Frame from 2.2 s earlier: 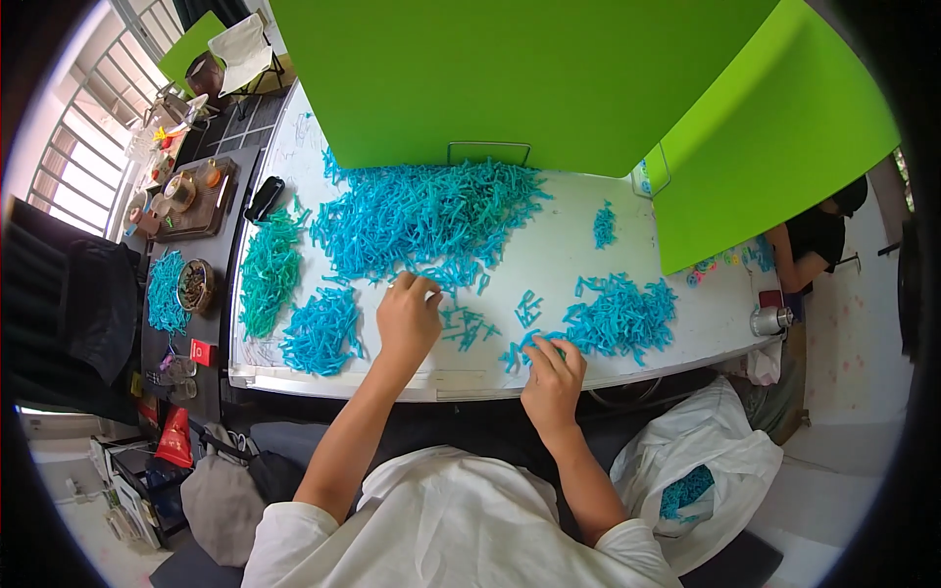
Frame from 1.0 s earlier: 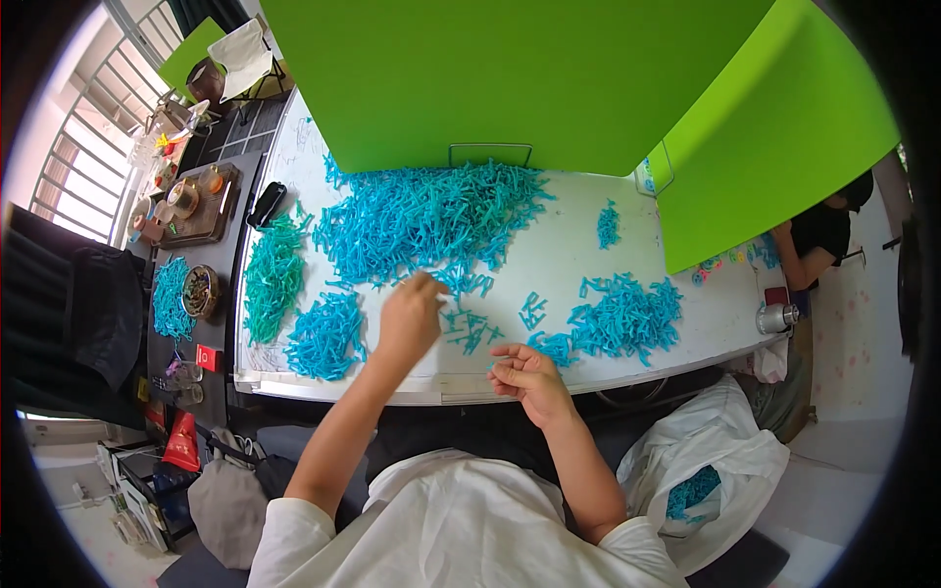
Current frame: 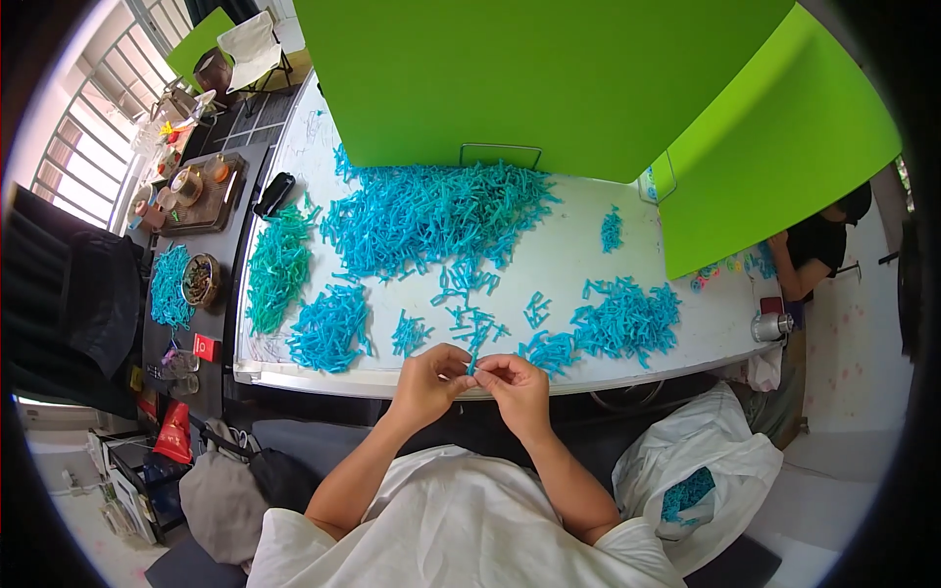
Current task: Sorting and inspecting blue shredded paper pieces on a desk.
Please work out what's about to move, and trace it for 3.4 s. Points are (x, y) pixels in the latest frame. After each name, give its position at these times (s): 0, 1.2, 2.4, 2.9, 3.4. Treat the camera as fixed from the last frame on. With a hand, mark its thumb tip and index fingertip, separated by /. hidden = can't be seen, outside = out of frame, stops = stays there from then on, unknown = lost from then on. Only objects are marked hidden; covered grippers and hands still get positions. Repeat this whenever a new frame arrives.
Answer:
left hand: (470, 376)/(466, 363) (469, 371)/(470, 377) (463, 335)/(455, 331) (467, 282)/(458, 275) (446, 301)/(437, 291)
right hand: (480, 371)/(483, 365) (481, 382)/(482, 380) (528, 371)/(532, 366) (553, 365)/(557, 347) (531, 336)/(536, 328)

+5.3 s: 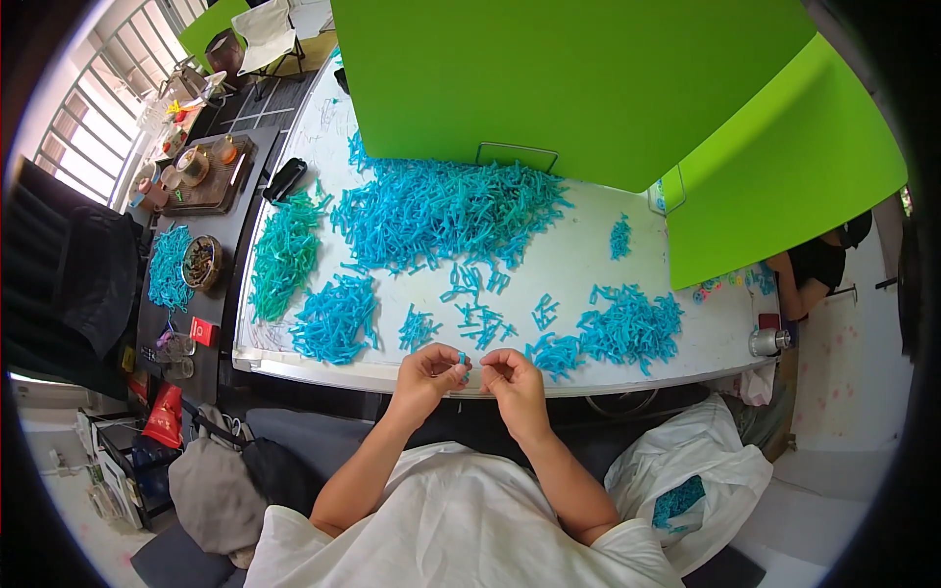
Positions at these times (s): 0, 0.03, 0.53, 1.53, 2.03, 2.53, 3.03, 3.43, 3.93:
small blue paper strip: (463, 359) (465, 359) (460, 368) (464, 380) (502, 391) (526, 378) hidden hidden hidden
left hand: (462, 367)/(460, 362) (462, 367)/(461, 362) (457, 367)/(461, 369) (463, 385)/(458, 388) (480, 363)/(482, 352) (483, 299)/(492, 287) (481, 270)/(490, 267) (479, 337)/(488, 334) (478, 271)/(483, 266)
right hand: (483, 369)/(480, 363) (482, 369)/(479, 364) (474, 376)/(472, 374) (467, 389)/(473, 388) (499, 399)/(489, 392) (527, 383)/(522, 374) (537, 372)/(546, 354) (515, 366)/(522, 349) (519, 353)/(513, 345)

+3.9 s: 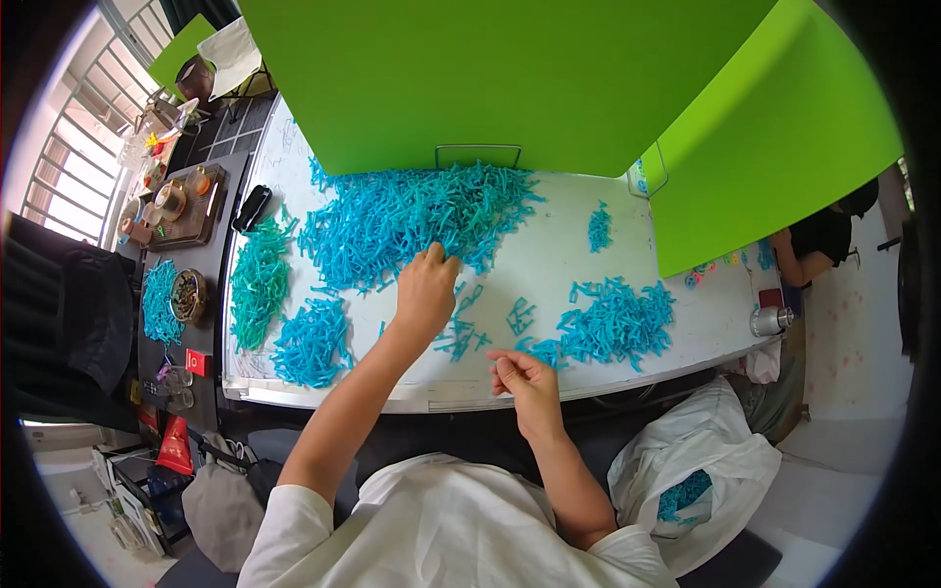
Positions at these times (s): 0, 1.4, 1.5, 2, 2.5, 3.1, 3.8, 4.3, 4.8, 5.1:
small blue paper strip: hidden hidden hidden hidden (379, 387) (430, 394) (429, 395) (434, 395) (441, 399) (444, 399)
left hand: (451, 279)/(455, 275) (445, 380)/(447, 378) (446, 384)/(445, 381) (361, 362)/(346, 364) (378, 390)/(370, 388) (434, 407)/(433, 397) (433, 402)/(437, 400) (432, 398)/(434, 397) (438, 400)/(439, 404) (445, 403)/(439, 410)
right hand: (497, 363)/(491, 354) (461, 379)/(458, 371) (465, 378)/(465, 373) (466, 385)/(467, 381) (445, 403)/(445, 395) (456, 392)/(453, 389) (458, 403)/(459, 401) (458, 409)/(453, 404) (451, 411)/(453, 410) (448, 414)/(451, 410)

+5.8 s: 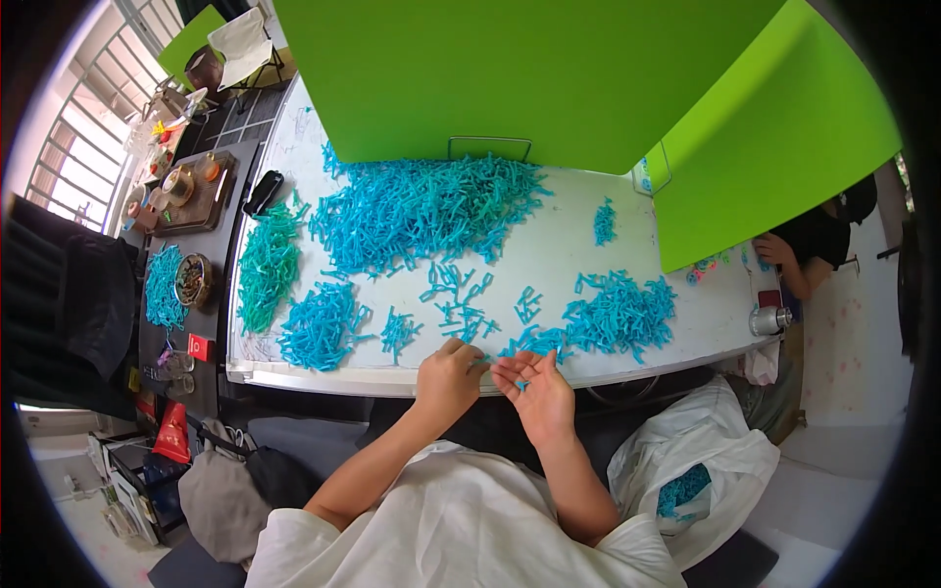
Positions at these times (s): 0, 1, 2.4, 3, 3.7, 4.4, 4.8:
small blue paper strip: hidden hidden (452, 384) (518, 385) (513, 386) hidden hidden
left hand: (483, 366)/(480, 362) (363, 345)/(363, 335) (451, 389)/(449, 389) (507, 307)/(505, 303) (466, 347)/(463, 342) (453, 382)/(447, 379) (453, 388)/(447, 385)
right hand: (556, 352)/(523, 358) (476, 373)/(479, 370) (452, 394)/(460, 394) (516, 387)/(501, 391) (519, 380)/(503, 380) (569, 359)/(564, 353) (555, 341)/(558, 337)

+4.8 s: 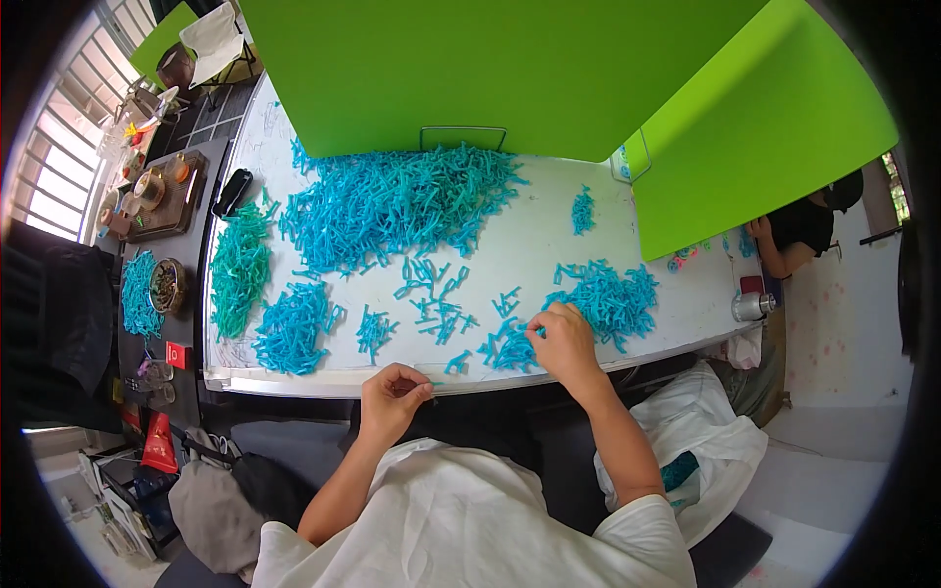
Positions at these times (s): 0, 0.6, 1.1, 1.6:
small bunch of blue paper strips: hidden (498, 356) (461, 379) (472, 377)
left hand: (431, 387)/(424, 384) (437, 374)/(435, 361) (436, 371)/(436, 371) (433, 370)/(428, 364)
right hand: (533, 333)/(536, 329) (508, 355)/(500, 343) (466, 376)/(459, 373) (459, 371)/(459, 365)

